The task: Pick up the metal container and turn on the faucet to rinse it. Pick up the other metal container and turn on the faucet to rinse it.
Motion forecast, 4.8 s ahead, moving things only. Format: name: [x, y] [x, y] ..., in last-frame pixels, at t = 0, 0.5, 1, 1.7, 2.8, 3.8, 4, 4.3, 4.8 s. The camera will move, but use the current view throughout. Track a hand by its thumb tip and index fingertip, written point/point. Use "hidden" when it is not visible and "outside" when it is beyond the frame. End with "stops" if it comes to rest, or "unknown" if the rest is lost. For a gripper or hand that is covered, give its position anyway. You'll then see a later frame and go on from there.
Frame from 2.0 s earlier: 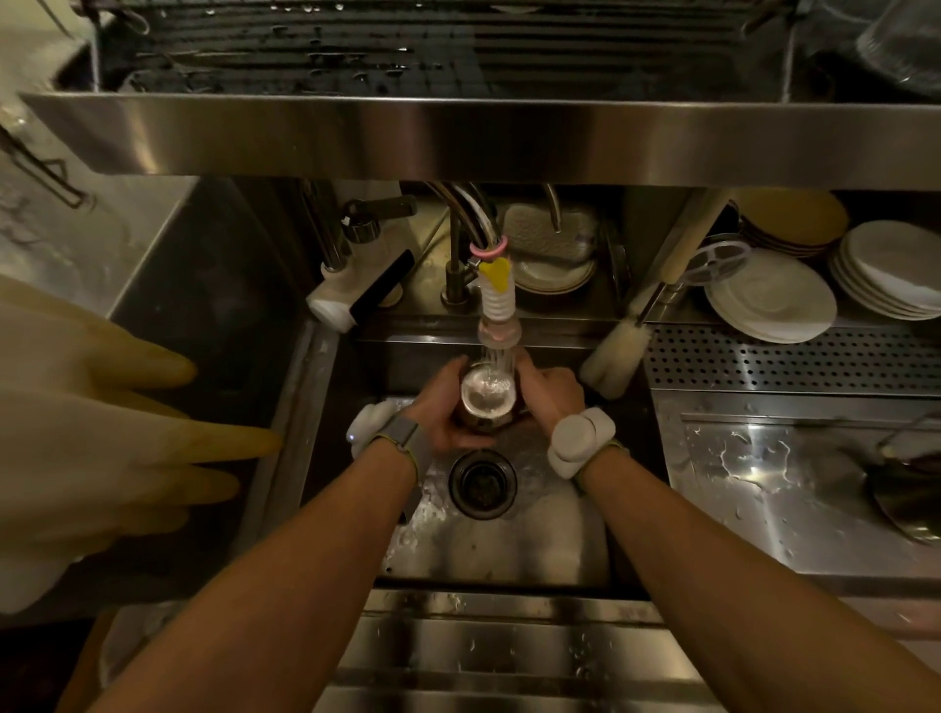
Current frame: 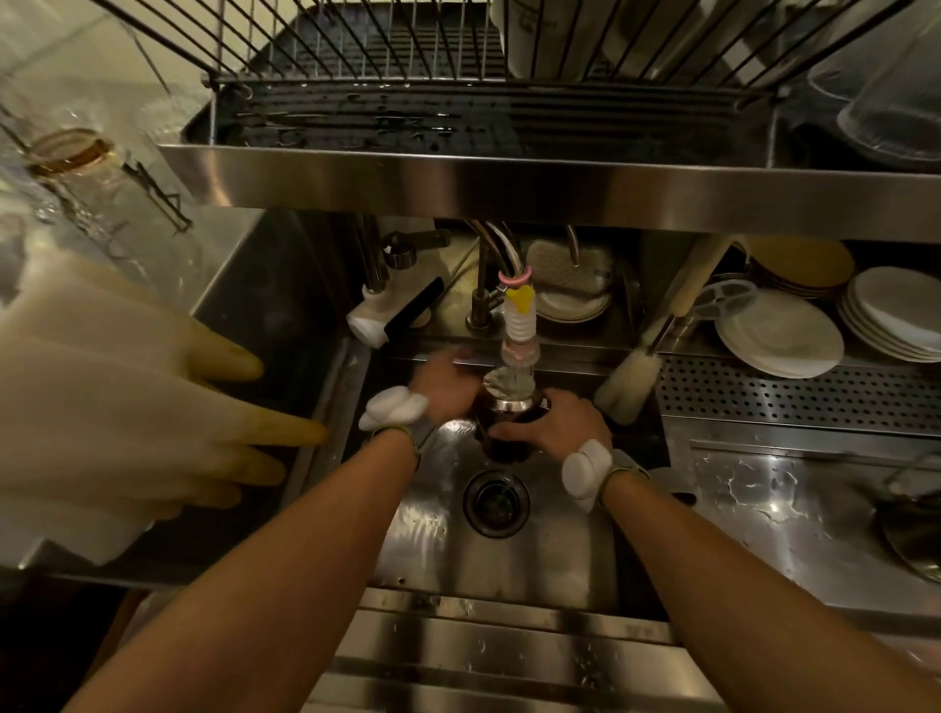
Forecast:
small steel gooseneck kettle: [509, 416] [517, 411] [514, 411] [520, 403] [762, 441] [777, 467] stops
steel milk pitcher with handle: [915, 535] [915, 535] [915, 535] [915, 535] [915, 535] [916, 513] [899, 510] [886, 508] [936, 431]
left hand: [477, 374]/[476, 353] [457, 267]/[431, 230] [454, 274]/[433, 242] [488, 366]/[500, 378] [752, 410]/[719, 412] outside outside outside outside
right hand: [486, 429]/[520, 409] [497, 429]/[524, 410] [497, 428]/[525, 409] [495, 441]/[527, 393] [747, 492]/[761, 461] outside outside outside outside

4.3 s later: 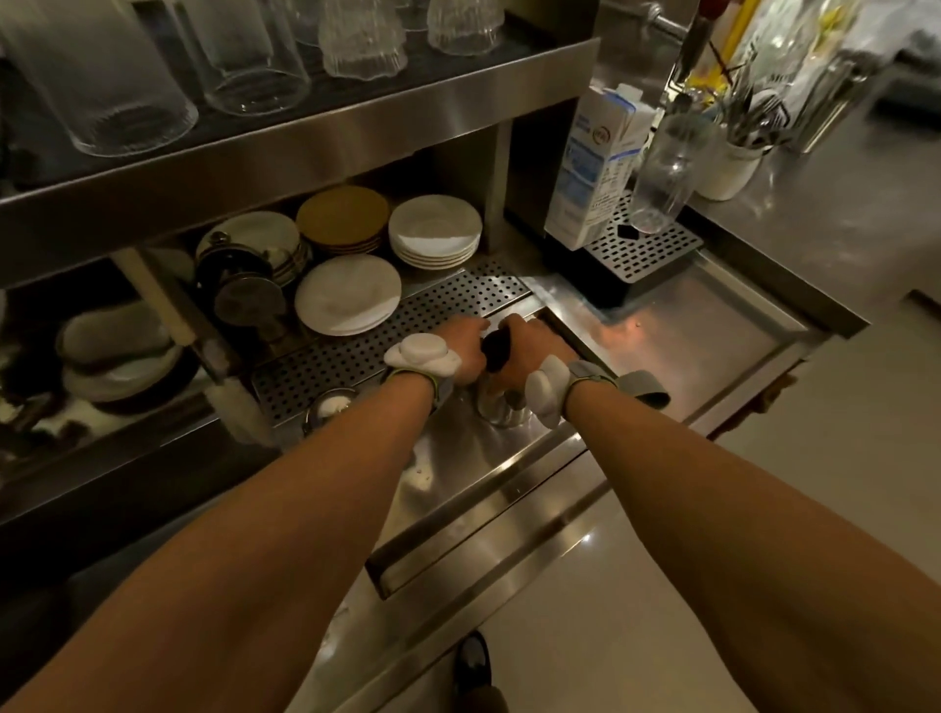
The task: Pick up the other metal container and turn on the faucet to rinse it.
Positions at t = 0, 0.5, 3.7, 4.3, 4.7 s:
steel milk pitcher with handle: [501, 379] [441, 326] [145, 511] [144, 523] [170, 508]
left hand: [478, 353]/[484, 322] [395, 296]/[407, 272] outside outside outside
right hand: [483, 383]/[500, 336] [384, 346]/[402, 311] [20, 575]/[45, 476] [34, 599]/[52, 498] [65, 581]/[80, 484]

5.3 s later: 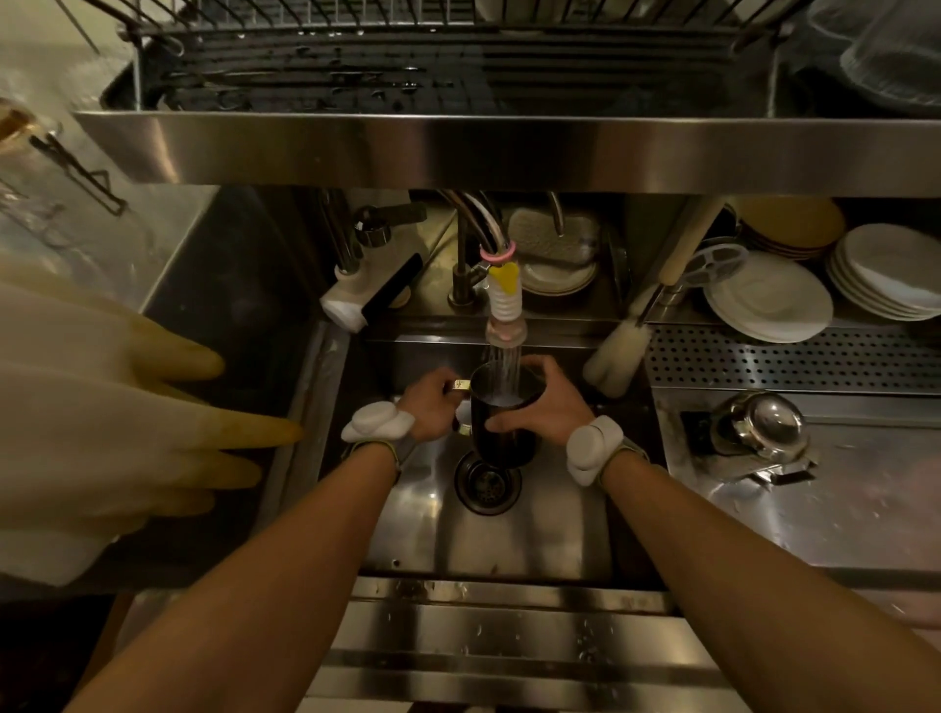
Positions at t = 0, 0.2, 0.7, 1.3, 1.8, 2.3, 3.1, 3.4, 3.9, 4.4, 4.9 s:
steel milk pitcher with handle: [504, 413] [508, 422] [514, 417] [524, 411] [530, 406] [514, 406] [491, 401] [503, 390] [505, 392] [515, 396] [470, 400]
left hand: [456, 393]/[460, 392] [457, 403]/[460, 412] [452, 426]/[453, 402] [446, 415]/[449, 400] [448, 418]/[451, 406] [424, 421]/[431, 412] [514, 437]/[480, 381] [526, 429]/[497, 369] [522, 428]/[481, 371] [531, 432]/[500, 375] [496, 452]/[464, 387]
right hand: [489, 424]/[519, 362] [489, 425]/[523, 375] [497, 441]/[519, 382] [508, 451]/[518, 377] [512, 440]/[523, 367] [491, 433]/[530, 374] [492, 434]/[519, 383] [522, 414]/[531, 382] [570, 413]/[554, 396] [575, 415]/[561, 404] [554, 416]/[542, 409]

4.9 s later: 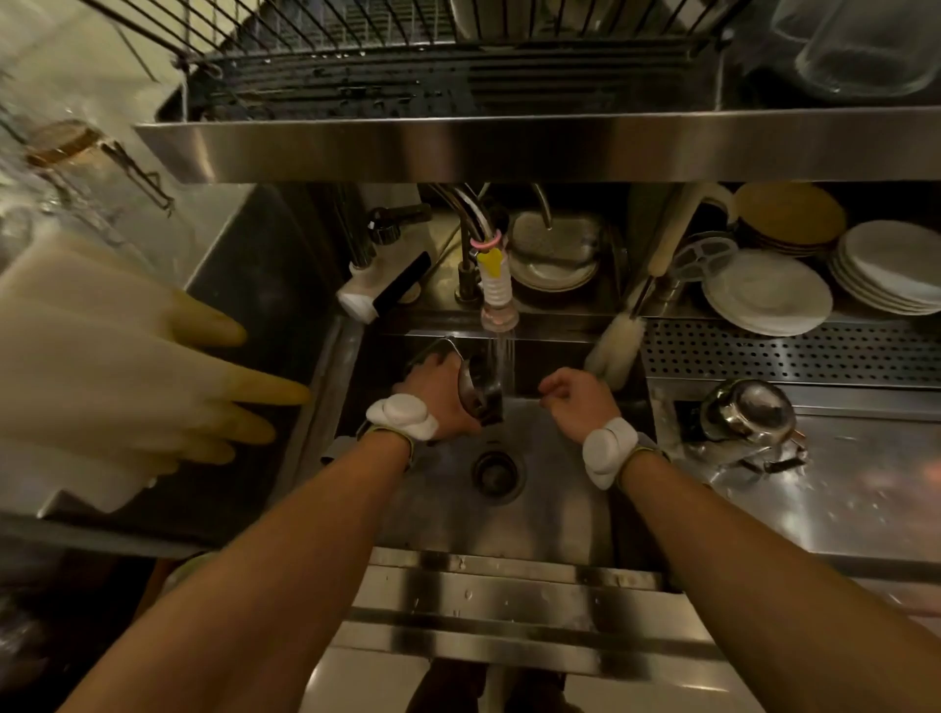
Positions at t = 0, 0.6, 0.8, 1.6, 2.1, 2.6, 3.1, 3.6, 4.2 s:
steel milk pitcher with handle: [468, 384] [440, 378] [437, 378] [496, 374] [499, 386] [491, 380] [493, 377] [506, 379] [528, 385]
left hand: [489, 431]/[463, 373] [448, 427]/[453, 358] [436, 424]/[453, 353] [516, 388]/[496, 358] [429, 356]/[437, 394] [436, 365]/[447, 390] [436, 385]/[451, 397] [445, 394]/[454, 399] [458, 394]/[462, 398]
right hand: [547, 400]/[535, 393] [541, 398]/[530, 392] [539, 397]/[527, 392] [477, 395]/[515, 338] [476, 416]/[515, 357] [467, 413]/[505, 353] [472, 409]/[511, 349] [480, 410]/[523, 347] [520, 417]/[525, 354]

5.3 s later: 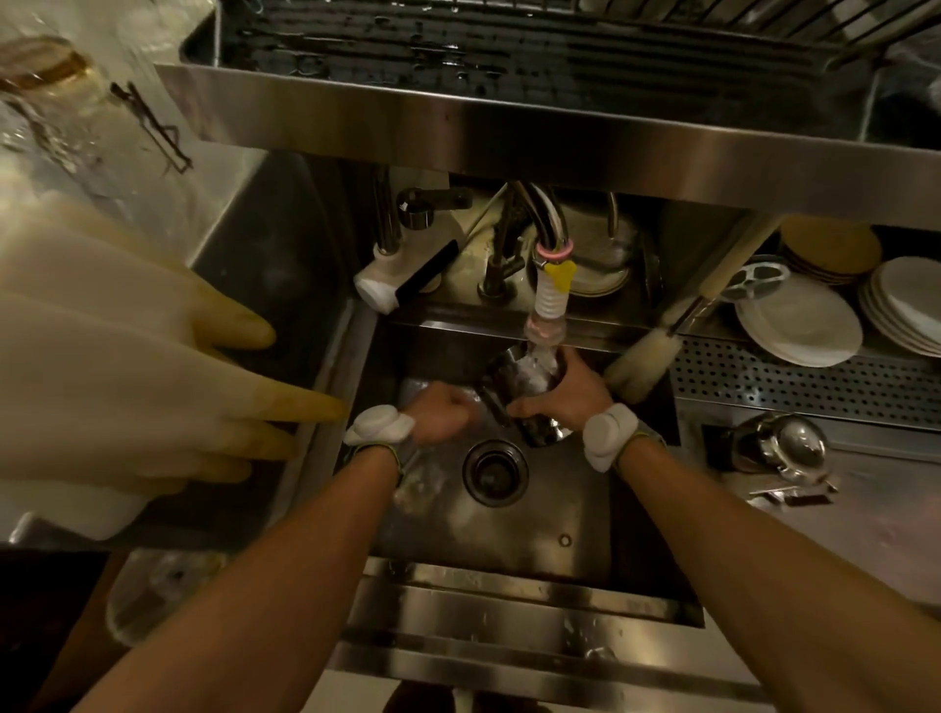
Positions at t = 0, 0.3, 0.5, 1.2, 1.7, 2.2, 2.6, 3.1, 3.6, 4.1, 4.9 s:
steel milk pitcher with handle: [526, 394] [521, 388] [528, 392] [524, 390] [533, 384] [535, 384] [524, 378] [471, 357] [467, 337] [529, 414] [527, 400]
left hand: [475, 421]/[486, 425] [509, 372]/[515, 376] [512, 369]/[518, 387] [498, 339]/[508, 369] [454, 338]/[483, 370] [500, 380]/[507, 404] [492, 387]/[494, 405] [490, 384]/[474, 373] [490, 382]/[481, 370] [530, 376]/[525, 389] [504, 343]/[494, 369]
right hand: [506, 412]/[540, 358] [521, 366]/[537, 365] [558, 355]/[540, 382] [520, 392]/[529, 386] [502, 414]/[554, 352] [513, 418]/[554, 349] [556, 404]/[578, 368] [556, 398]/[558, 381] [566, 404]/[564, 388] [521, 435]/[574, 362] [546, 365]/[522, 389]

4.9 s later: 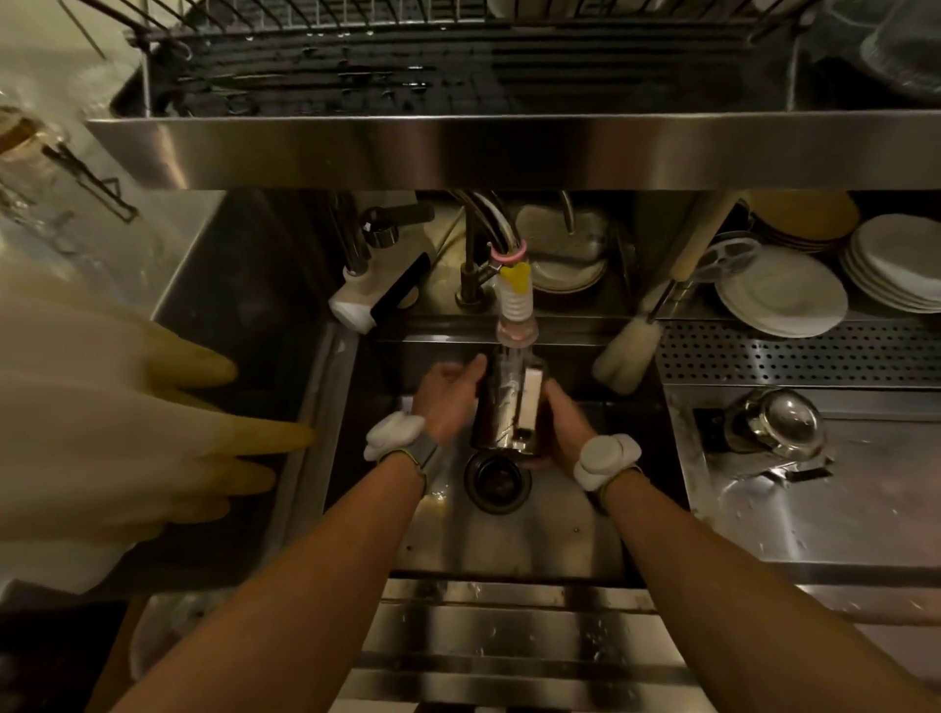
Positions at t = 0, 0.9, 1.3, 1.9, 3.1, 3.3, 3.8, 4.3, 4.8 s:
steel milk pitcher with handle: [512, 404] [502, 401] [524, 392] [529, 397] [493, 398] [502, 394] [510, 379] [496, 387] [502, 386]
left hand: [480, 350]/[475, 376] [517, 375]/[484, 367] [519, 345]/[521, 370] [454, 344]/[474, 380] [496, 350]/[502, 373] [508, 369]/[498, 358] [520, 362]/[514, 366] [501, 362]/[508, 377] [501, 354]/[495, 374]
right hand: [525, 367]/[507, 394] [537, 338]/[531, 371] [524, 385]/[531, 371] [503, 393]/[547, 366] [496, 352]/[489, 384] [508, 358]/[509, 376] [531, 354]/[512, 378] [521, 350]/[507, 374] [512, 367]/[521, 366]

